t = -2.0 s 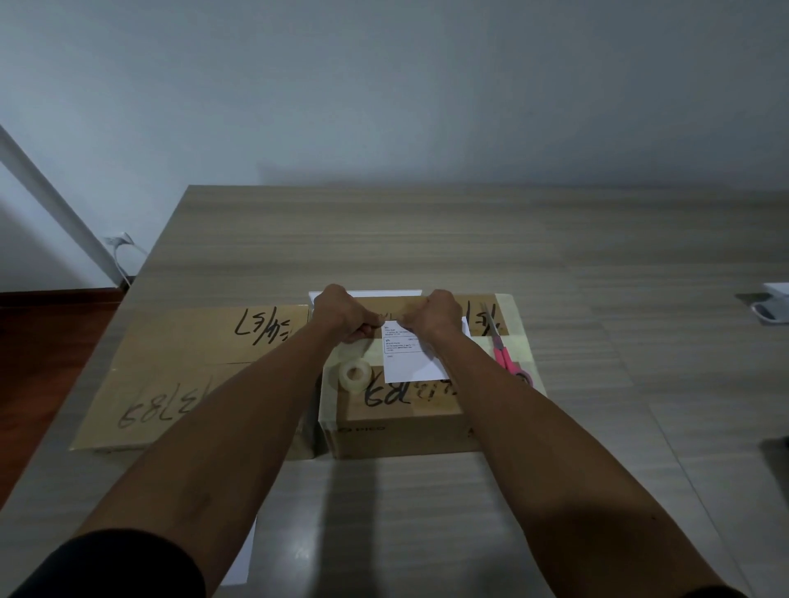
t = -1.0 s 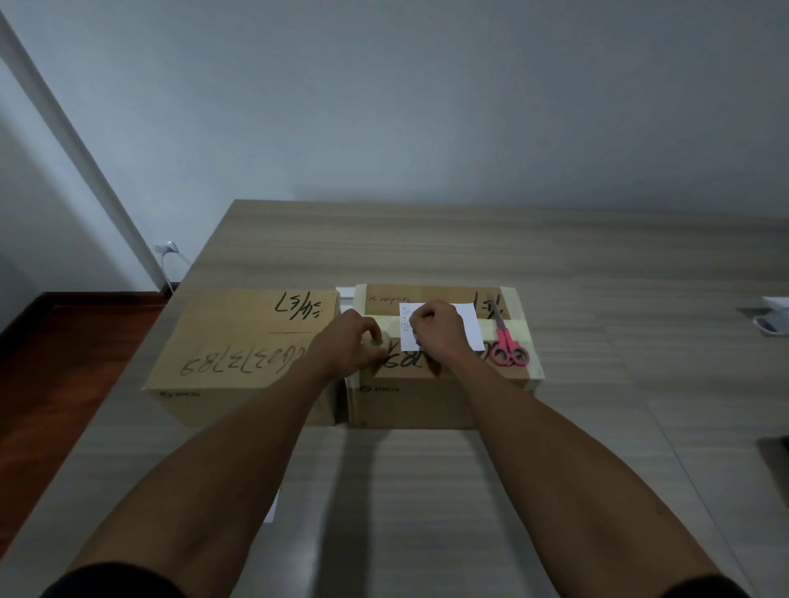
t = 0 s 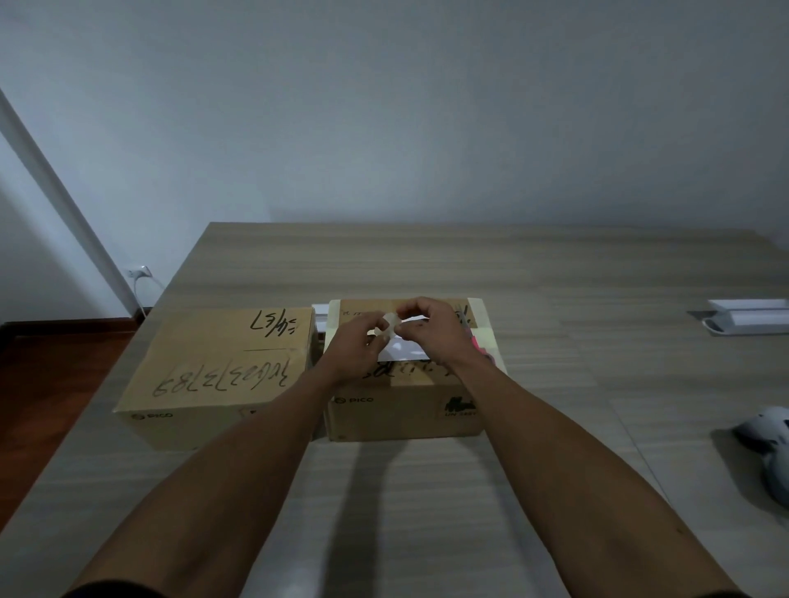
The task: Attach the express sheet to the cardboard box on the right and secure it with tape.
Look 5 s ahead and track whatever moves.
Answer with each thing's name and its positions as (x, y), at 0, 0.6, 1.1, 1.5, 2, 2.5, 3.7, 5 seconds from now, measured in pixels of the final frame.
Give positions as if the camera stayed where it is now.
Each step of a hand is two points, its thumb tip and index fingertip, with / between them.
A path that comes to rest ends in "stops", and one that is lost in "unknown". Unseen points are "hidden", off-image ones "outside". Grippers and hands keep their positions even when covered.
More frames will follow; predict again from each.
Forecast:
small roll of clear tape: (388, 325) (388, 316) (399, 321) (402, 322) (398, 320) (400, 320) stops
left hand: (386, 332)/(385, 334) (383, 322)/(384, 314) (391, 336)/(395, 330) (397, 336)/(399, 329) (397, 335)/(397, 329) (397, 337)/(400, 329) (400, 333)/(402, 324) (409, 335)/(397, 329)
right hand: (400, 329)/(399, 314) (399, 323)/(399, 302) (404, 336)/(405, 299) (409, 336)/(409, 301) (404, 335)/(408, 301) (406, 334)/(412, 300) (423, 303)/(420, 305) (417, 301)/(420, 316)

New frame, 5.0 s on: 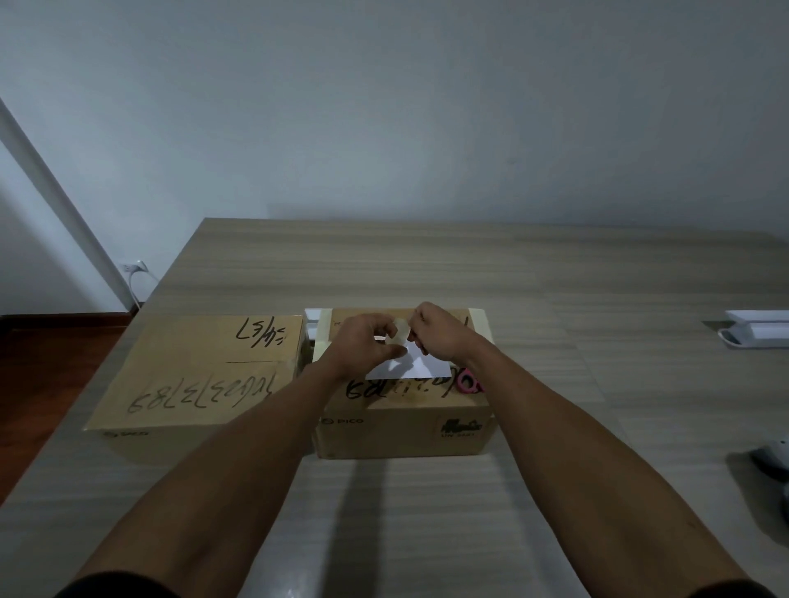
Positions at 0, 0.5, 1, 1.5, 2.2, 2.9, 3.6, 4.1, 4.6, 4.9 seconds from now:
small roll of clear tape: (399, 332) (400, 327) (399, 325) (402, 320) (397, 330) (407, 325) (407, 329) (412, 333) (413, 344) (423, 348)
left hand: (403, 353)/(390, 346) (410, 341)/(395, 341) (407, 344)/(397, 340) (407, 324)/(395, 340) (410, 314)/(402, 300) (417, 320)/(411, 312) (416, 318)/(410, 288) (420, 328)/(421, 290) (425, 333)/(421, 301) (432, 340)/(431, 306)
right hand: (413, 316)/(415, 333) (415, 308)/(415, 321) (412, 308)/(406, 316) (420, 301)/(414, 314) (416, 292)/(417, 295) (413, 281)/(414, 284) (411, 280)/(409, 279) (415, 285)/(426, 254) (468, 342)/(476, 352) (469, 382)/(486, 375)

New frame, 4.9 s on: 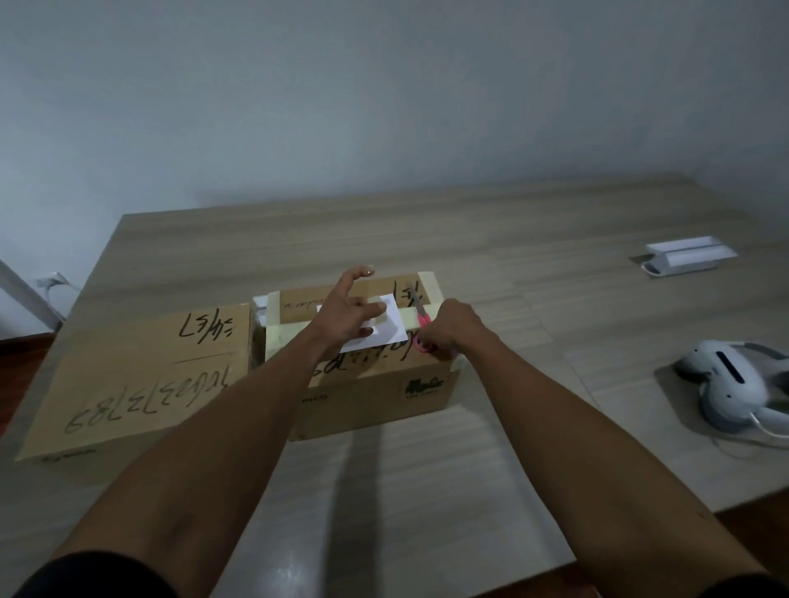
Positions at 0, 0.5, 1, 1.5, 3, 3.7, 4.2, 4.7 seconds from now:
small roll of clear tape: (375, 316) (367, 306) (350, 304) (354, 297) hidden hidden (299, 338) (299, 338)
pink-handled scissors: (425, 323) (423, 318) (417, 289) (415, 289) (428, 325) stops
short strip of clear tape: hidden hidden hidden hidden hidden hidden (373, 253) (385, 273)
left hand: (383, 306)/(377, 273) (371, 301)/(370, 271) (360, 297)/(353, 260) (361, 297)/(369, 258) (327, 306)/(317, 266) (371, 268)/(380, 227) (368, 295)/(354, 252) (377, 273)/(377, 281)
right hand: (424, 341)/(439, 333) (423, 338)/(439, 324) (414, 314)/(437, 315) (430, 305)/(430, 307) (430, 310)/(433, 314) (376, 234)/(374, 248) (383, 254)/(390, 265) (395, 273)/(402, 281)

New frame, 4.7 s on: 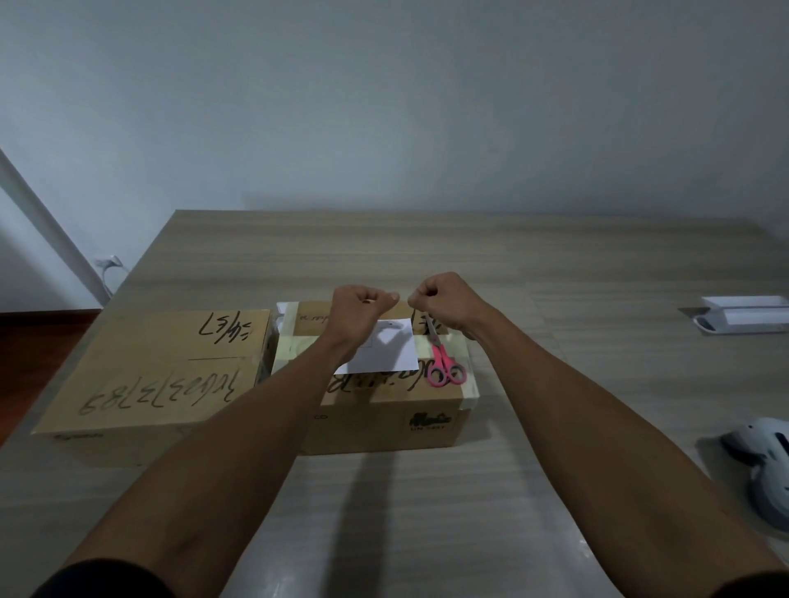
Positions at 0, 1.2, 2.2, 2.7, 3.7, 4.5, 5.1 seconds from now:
small roll of clear tape: (310, 352) (310, 352) (310, 352) (312, 351) (317, 347) (354, 345) (362, 365)
short strip of clear tape: (403, 298) (405, 317) (405, 320) hidden hidden hidden hidden
left hand: (395, 298)/(394, 306) (388, 315)/(381, 333) (398, 317)/(343, 296) (367, 294)/(354, 303) (311, 353)/(311, 350) (347, 350)/(344, 365) (374, 359)/(362, 342)
right hand: (414, 300)/(420, 308) (411, 315)/(423, 308) (402, 318)/(428, 307) (405, 298)/(422, 304) (359, 334)/(352, 324) (370, 328)/(377, 347) (387, 314)/(388, 326)

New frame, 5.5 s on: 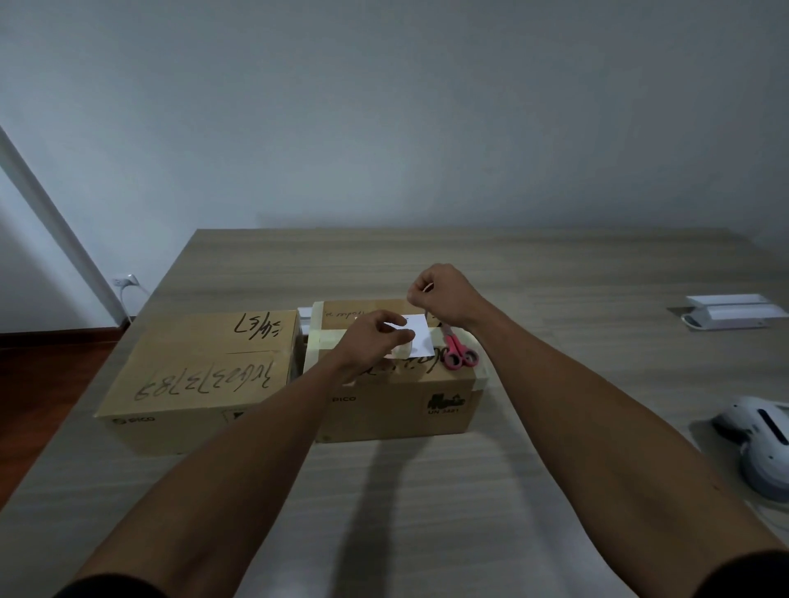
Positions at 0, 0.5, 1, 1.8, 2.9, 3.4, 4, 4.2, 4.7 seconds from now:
small roll of clear tape: (399, 342) (403, 335) (407, 336) (404, 340) (358, 316) (371, 323) hidden hidden hidden
pink-handled scissors: (455, 346) (455, 346) (455, 346) (453, 341) (425, 314) (422, 324) (456, 336) (461, 346) (459, 359)
left hand: (411, 331)/(405, 323) (412, 319)/(407, 295) (418, 322)/(418, 297) (412, 337)/(408, 302) (370, 315)/(375, 279) (375, 332)/(393, 300) (349, 357)/(352, 298) (345, 360)/(342, 304) (364, 326)/(367, 277)
right hand: (413, 295)/(416, 302) (410, 284)/(413, 289) (415, 287)/(419, 268) (460, 352)/(469, 346) (431, 335)/(449, 339) (430, 346)/(447, 343) (456, 349)/(472, 341) (467, 359)/(474, 358) (419, 301)/(418, 309)

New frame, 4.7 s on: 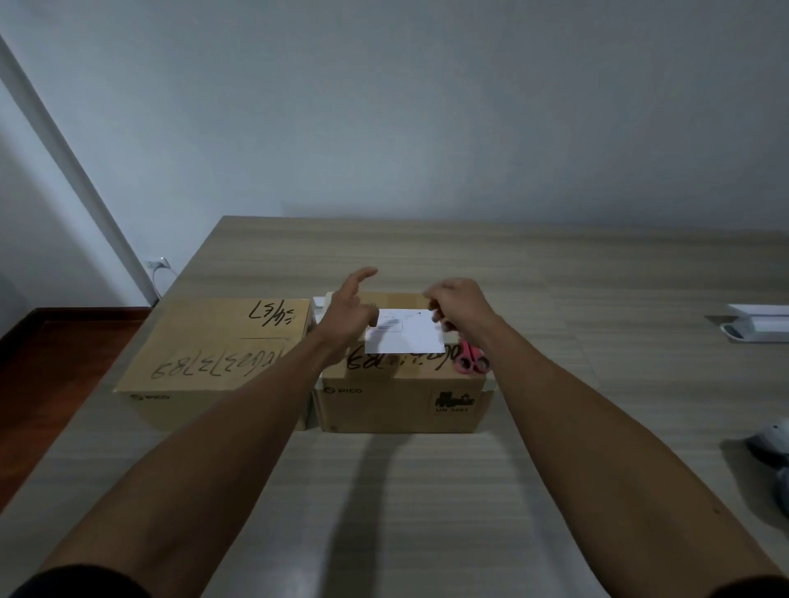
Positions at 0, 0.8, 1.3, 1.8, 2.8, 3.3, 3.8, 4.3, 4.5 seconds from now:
short strip of clear tape: hidden hidden (398, 300) (413, 319) (437, 354) (437, 354) (439, 354) hidden hidden
left hand: (372, 319)/(377, 269) (390, 322)/(392, 270) (388, 302)/(382, 310) (405, 315)/(395, 333) (429, 347)/(417, 356) (434, 352)/(417, 359) (430, 353)/(387, 337) (363, 340)/(351, 326) (350, 353)/(341, 337)
right hand: (431, 296)/(429, 304) (394, 287)/(397, 290) (405, 301)/(414, 314) (421, 323)/(427, 329) (447, 353)/(458, 345) (447, 352)/(452, 337) (449, 356)/(462, 331) (426, 334)/(441, 343) (403, 334)/(410, 341)

